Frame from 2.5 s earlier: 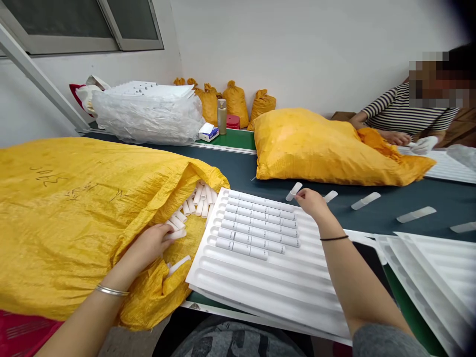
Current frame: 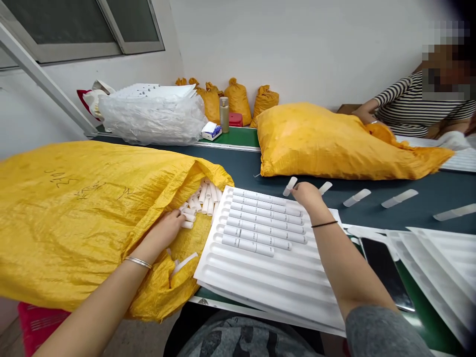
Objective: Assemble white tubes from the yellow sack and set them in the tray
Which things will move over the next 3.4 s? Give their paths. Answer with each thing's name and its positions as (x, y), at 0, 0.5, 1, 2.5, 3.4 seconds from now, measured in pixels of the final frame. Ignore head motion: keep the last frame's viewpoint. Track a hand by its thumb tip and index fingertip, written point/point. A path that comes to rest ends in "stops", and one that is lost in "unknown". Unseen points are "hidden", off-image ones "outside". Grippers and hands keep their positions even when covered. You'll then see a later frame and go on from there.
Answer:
white tube cap: (288, 190) (293, 193) (306, 200) (306, 200) hidden
white printed tube: (292, 183) (312, 194) stops
white tube cap: hidden (210, 222) (232, 245) (232, 247) (288, 192)
white printed tube: hidden (280, 196) (256, 244) (253, 246) (293, 185)
left hand: (181, 224)/(186, 225) (213, 228)/(213, 217) (231, 255)/(237, 235) (233, 256)/(242, 233) unknown
right hand: (287, 193)/(291, 194) (281, 205)/(278, 198) (267, 252)/(256, 239) (254, 256)/(247, 237) (293, 195)/(297, 197)

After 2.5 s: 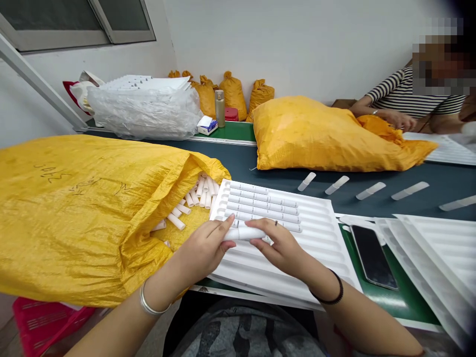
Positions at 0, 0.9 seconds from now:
white tube cap: (231, 234) (284, 184)
white printed tube: (251, 233) (288, 177)
right hand: (252, 242)/(245, 225) (289, 187)/(292, 189)

